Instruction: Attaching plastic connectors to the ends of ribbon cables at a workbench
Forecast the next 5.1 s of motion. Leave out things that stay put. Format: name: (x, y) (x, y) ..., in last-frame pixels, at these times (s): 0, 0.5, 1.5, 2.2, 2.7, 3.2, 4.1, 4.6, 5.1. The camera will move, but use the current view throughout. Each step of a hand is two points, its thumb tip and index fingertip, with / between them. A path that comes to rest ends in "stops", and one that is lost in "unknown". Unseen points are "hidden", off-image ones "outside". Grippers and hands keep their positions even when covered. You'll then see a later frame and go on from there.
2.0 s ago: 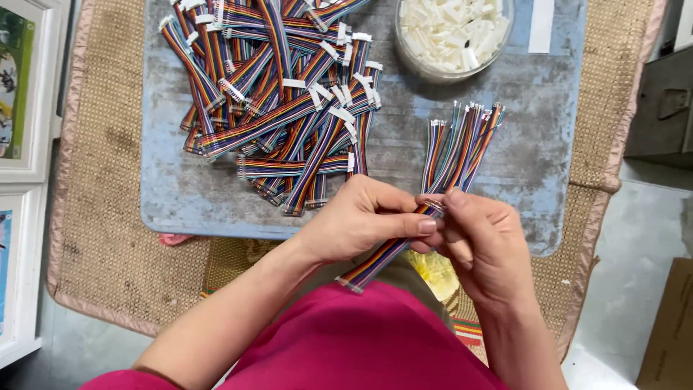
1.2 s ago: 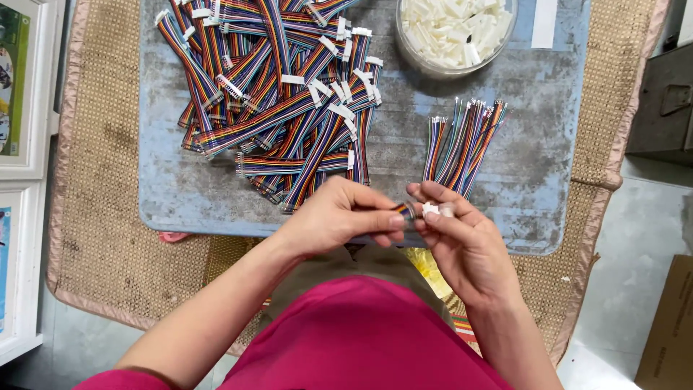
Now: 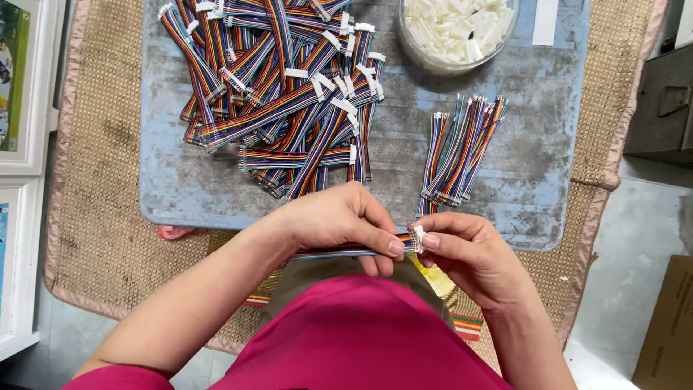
rainbow ribbon cable: (346, 251) (345, 250) (345, 250) (340, 246) (342, 246) (354, 243) (361, 217) (339, 216) (337, 212)
white plastic connector: (419, 237) (417, 238) (413, 244) (413, 243) (411, 238) (414, 224) (412, 221) (408, 218) (406, 220)
left hand: (398, 252)/(403, 253) (394, 254)/(396, 256) (393, 257)/(396, 255) (392, 254)/(396, 251) (390, 250)/(392, 251) (401, 235)/(401, 253) (392, 223)/(382, 237) (393, 218)/(381, 229) (388, 215)/(386, 226)
right hand: (427, 242)/(416, 230) (426, 244)/(413, 231) (422, 244)/(410, 232) (417, 245)/(412, 231) (413, 242)/(412, 229) (416, 231)/(417, 225) (414, 225)/(414, 217) (407, 223)/(405, 218) (404, 225)/(406, 217)

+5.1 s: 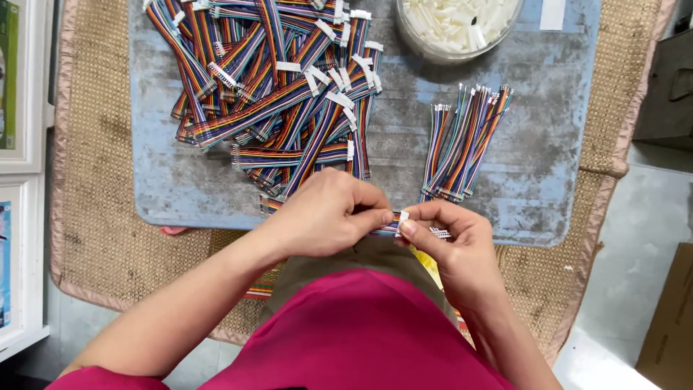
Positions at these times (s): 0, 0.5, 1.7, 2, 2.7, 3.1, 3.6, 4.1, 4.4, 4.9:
rainbow ribbon cable: (330, 214) (255, 118) stops
white plastic connector: (403, 222) (321, 81) stops
rainbow ribbon cable: hidden hidden (415, 204) (404, 225) (389, 243) (386, 246) (384, 243) (384, 247) (378, 249) (376, 217)
left hand: (385, 215)/(383, 227) (364, 146)/(365, 109) (430, 171)/(443, 180) (439, 174)/(447, 182) (437, 211)/(440, 219) (434, 220)/(438, 226) (436, 216)/(437, 222) (439, 217)/(441, 225) (428, 218)/(431, 227) (408, 193)/(416, 197)
right hand: (402, 224)/(405, 214) (438, 190)/(470, 192) (409, 273)/(419, 298) (440, 253)/(431, 259) (449, 192)/(436, 183) (444, 192)/(426, 183) (436, 190)/(426, 189) (442, 185)/(423, 194) (429, 193)/(421, 191) (452, 212)/(434, 163)

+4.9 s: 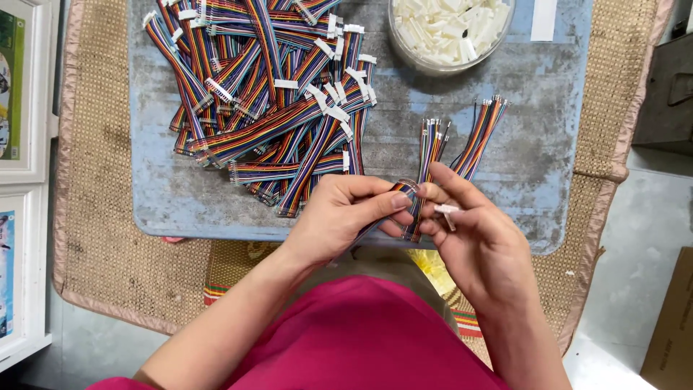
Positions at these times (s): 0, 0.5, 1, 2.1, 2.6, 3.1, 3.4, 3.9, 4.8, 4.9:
rainbow ribbon cable: (374, 224) (374, 246) (364, 251) (349, 253) (346, 253) (349, 246) (361, 240) (357, 236) (354, 232) (350, 231)
white plastic connector: (445, 209) (431, 213) (414, 232) (423, 247) (428, 253) (425, 248) (420, 244) (413, 245) (411, 226) (407, 226)
left hand: (405, 201)/(413, 205) (405, 243)/(415, 246) (409, 252)/(415, 259) (404, 261)/(394, 269) (407, 264)/(393, 271) (409, 260)/(391, 266) (411, 256)/(391, 263) (398, 250)/(376, 265) (386, 240)/(377, 241) (389, 238)/(381, 240)
right hand: (449, 219)/(430, 171) (442, 218)/(417, 204) (425, 241)/(417, 232) (432, 255)/(414, 235) (436, 259)/(423, 241) (434, 256)/(426, 241) (419, 253)/(420, 244) (411, 253)/(412, 243) (415, 229)/(413, 221) (411, 230)/(410, 221)

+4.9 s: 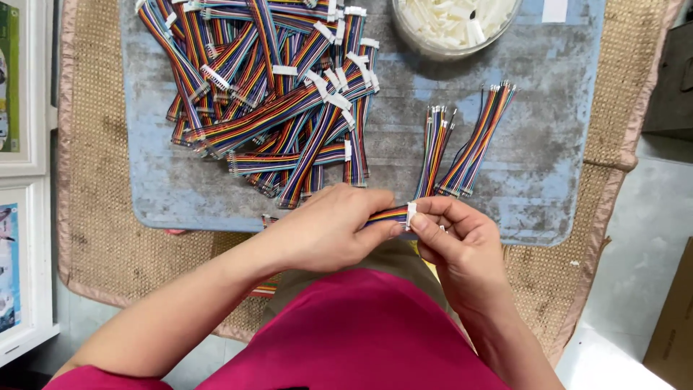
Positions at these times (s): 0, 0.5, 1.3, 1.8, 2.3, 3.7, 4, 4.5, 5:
rainbow ribbon cable: (352, 220) (286, 149) (280, 143) stops
white plastic connector: (410, 214) (350, 144) (341, 130) stops
rainbow ribbon cable: (475, 139) (478, 133) (486, 146) (435, 157) (398, 252) (387, 227) (383, 238) (371, 247) (353, 252)
white plastic connector: hidden hidden hidden hidden hidden (442, 213) (438, 209) (419, 217) (431, 238)
left hand: (392, 227)/(384, 229) (339, 117)/(328, 68) (477, 216)/(492, 203) (449, 177)/(460, 182) (461, 215)/(451, 234) (421, 209)/(432, 206) (421, 227)/(428, 233) (417, 242)/(423, 250) (406, 259)/(414, 256)
right hand: (415, 219)/(413, 210) (447, 180)/(479, 180) (473, 218)/(467, 213) (434, 233)/(447, 252) (460, 193)/(444, 189) (444, 221)/(452, 157) (433, 220)/(426, 202) (430, 235)/(421, 215) (438, 243)/(425, 231)

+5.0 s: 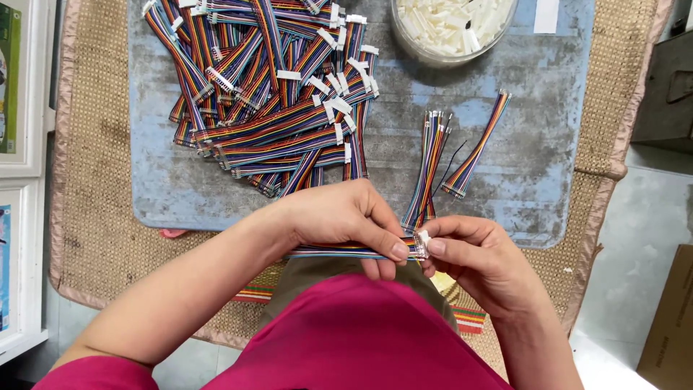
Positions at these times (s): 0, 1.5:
left hand: (400, 259)/(408, 257) (405, 249)/(393, 257)

